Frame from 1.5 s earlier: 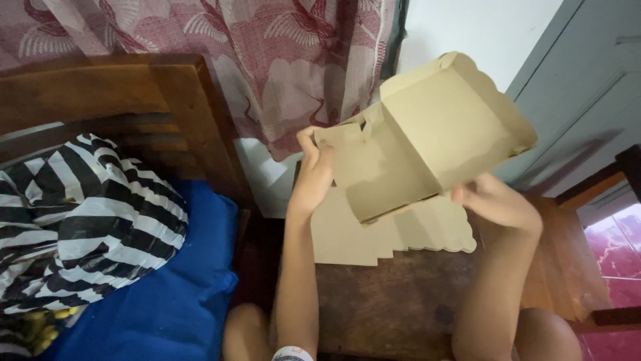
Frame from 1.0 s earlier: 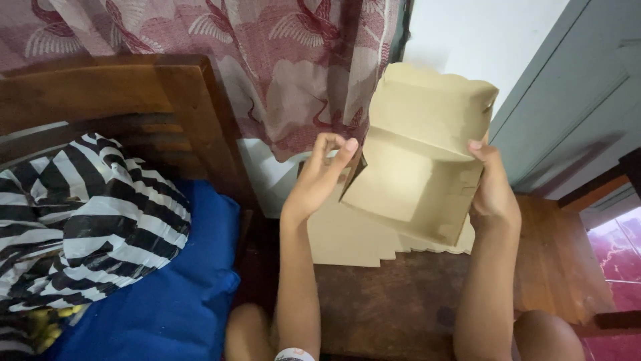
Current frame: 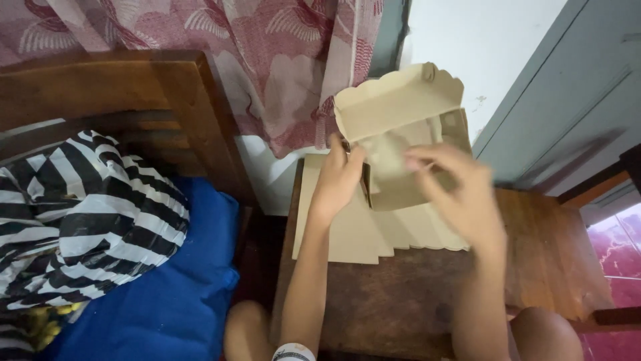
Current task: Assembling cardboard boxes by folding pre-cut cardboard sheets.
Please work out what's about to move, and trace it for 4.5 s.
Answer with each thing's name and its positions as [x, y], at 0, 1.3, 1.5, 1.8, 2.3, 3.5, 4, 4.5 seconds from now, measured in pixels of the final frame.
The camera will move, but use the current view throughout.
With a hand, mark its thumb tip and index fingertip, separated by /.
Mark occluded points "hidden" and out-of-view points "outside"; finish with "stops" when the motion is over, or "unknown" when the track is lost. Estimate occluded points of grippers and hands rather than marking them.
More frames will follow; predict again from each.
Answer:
brown cardboard box with scalloped lid: [404, 138] [413, 131] [410, 130] [410, 125] [409, 135] [381, 184] [388, 207] [390, 210]
left hand: [364, 148]/[343, 133] [371, 166]/[362, 124] [370, 160]/[362, 124] [364, 159]/[354, 126] [379, 145]/[354, 124] [349, 154]/[349, 159] [368, 185]/[364, 180] [358, 174]/[347, 158]
right hand: [416, 168]/[403, 154] [367, 186]/[374, 177] [373, 181]/[372, 171] [381, 180]/[377, 165] [364, 182]/[359, 170] [406, 168]/[416, 159] [416, 193]/[414, 185] [414, 205]/[434, 170]

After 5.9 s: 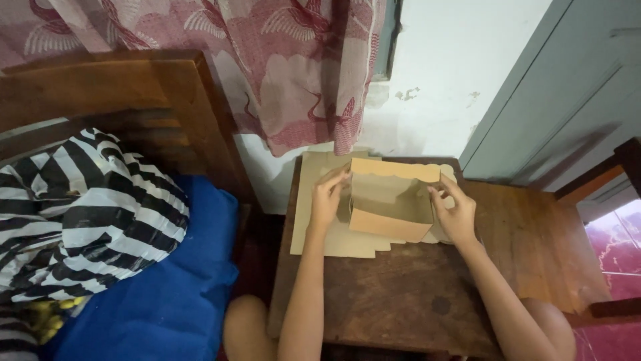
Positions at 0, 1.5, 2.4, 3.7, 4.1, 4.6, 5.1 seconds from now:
brown cardboard box with scalloped lid: [394, 199] [394, 200] [392, 201] [384, 194] [382, 188] [386, 182] [384, 180]
left hand: [344, 177]/[350, 167] [353, 179]/[353, 167] [353, 178]/[353, 166] [362, 203]/[347, 161] [350, 185]/[338, 168] [392, 235]/[352, 157] [395, 224]/[342, 157]
right hand: [431, 190]/[436, 170] [439, 185]/[432, 178] [430, 195]/[430, 176] [419, 222]/[414, 194] [408, 218]/[408, 192] [406, 209]/[406, 188] [409, 211]/[407, 194]

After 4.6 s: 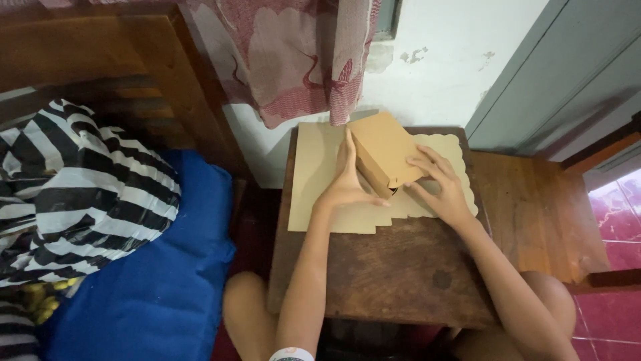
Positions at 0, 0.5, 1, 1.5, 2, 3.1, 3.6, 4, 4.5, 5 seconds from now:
brown cardboard box with scalloped lid: [386, 152] [384, 151] [391, 157] [400, 170] [402, 175] [395, 182] [407, 155] [415, 147] [412, 143] [418, 142]
left hand: [392, 209]/[350, 126] [395, 198]/[338, 127] [366, 158]/[326, 123] [360, 151]/[355, 143] [371, 155]/[368, 126] [375, 159]/[374, 127] [397, 178]/[378, 131] [380, 149]/[359, 121] [379, 159]/[359, 123] [384, 171]/[367, 129]
right hand: [406, 182]/[407, 159] [410, 183]/[408, 165] [391, 203]/[396, 165] [428, 193]/[426, 154] [448, 171]/[433, 147] [408, 210]/[431, 170] [471, 152]/[433, 137] [446, 168]/[464, 131] [444, 164]/[461, 133] [447, 160]/[459, 134]

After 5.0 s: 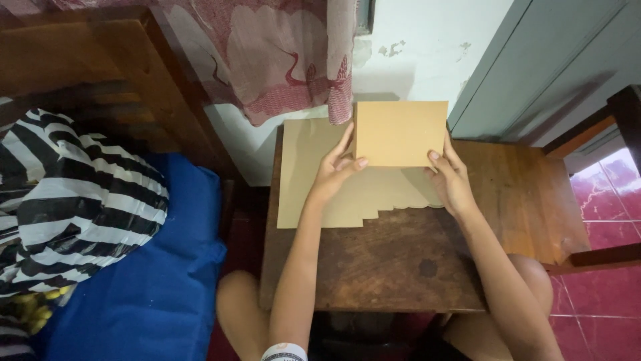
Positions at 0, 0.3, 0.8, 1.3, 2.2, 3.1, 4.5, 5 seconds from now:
brown cardboard box with scalloped lid: [401, 133] [401, 132] [403, 127] [413, 125] [512, 128] [490, 155] [491, 167] [491, 167]
left hand: [368, 163]/[351, 123] [364, 152]/[358, 126] [367, 154]/[356, 126] [367, 149]/[361, 131] [425, 203]/[441, 198] [427, 209]/[438, 209] [381, 196]/[391, 188] [358, 225]/[361, 200]
right hand: [430, 150]/[440, 123] [433, 149]/[437, 127] [438, 145]/[436, 122] [450, 149]/[455, 124] [546, 152]/[553, 136] [518, 168]/[519, 159] [397, 189]/[387, 183] [378, 224]/[370, 207]

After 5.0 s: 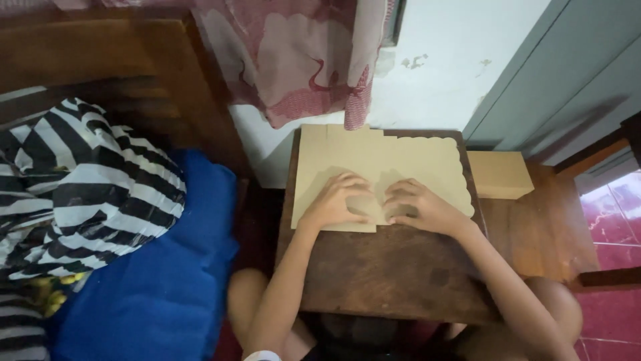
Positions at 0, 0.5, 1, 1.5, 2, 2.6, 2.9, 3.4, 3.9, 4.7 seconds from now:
flat pre-cut cardboard sheet: [381, 174] [381, 174] [381, 174] [381, 174] [381, 174] [393, 154] [396, 158] [408, 173] [418, 185] [399, 234]
left hand: [369, 222]/[374, 198] [372, 234]/[375, 196] [375, 229]/[377, 194] [379, 207]/[379, 197] [378, 202]/[376, 198] [356, 179]/[363, 173] [357, 191]/[379, 174] [412, 240]/[413, 225] [360, 195]/[362, 185] [363, 183]/[347, 155]
right hand: [389, 222]/[382, 205] [374, 237]/[368, 200] [374, 229]/[368, 200] [383, 207]/[375, 203] [383, 202]/[379, 197] [391, 205]/[397, 206] [445, 166]/[429, 157] [447, 158]/[459, 159] [467, 155]/[479, 159] [419, 202]/[419, 177]

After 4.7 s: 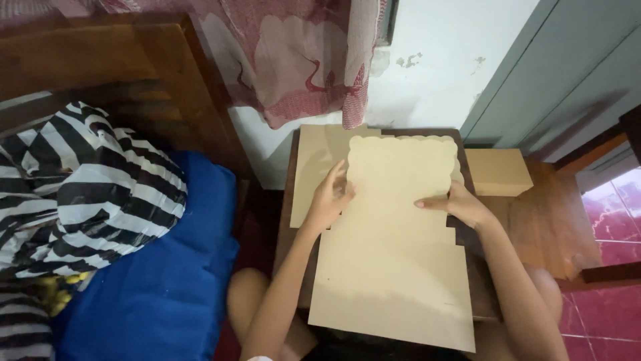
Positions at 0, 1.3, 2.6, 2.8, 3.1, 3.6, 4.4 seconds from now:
left hand: [358, 188]/[342, 161] [358, 155]/[358, 150] [364, 161]/[356, 147] [364, 159]/[355, 148] [363, 166]/[367, 162] [384, 183]/[375, 161] [392, 184]/[367, 160]
right hand: [414, 206]/[415, 181] [413, 159]/[415, 146] [403, 166]/[410, 152] [400, 165]/[407, 153] [396, 168]/[395, 160] [394, 168]/[399, 171] [396, 166]/[401, 169]

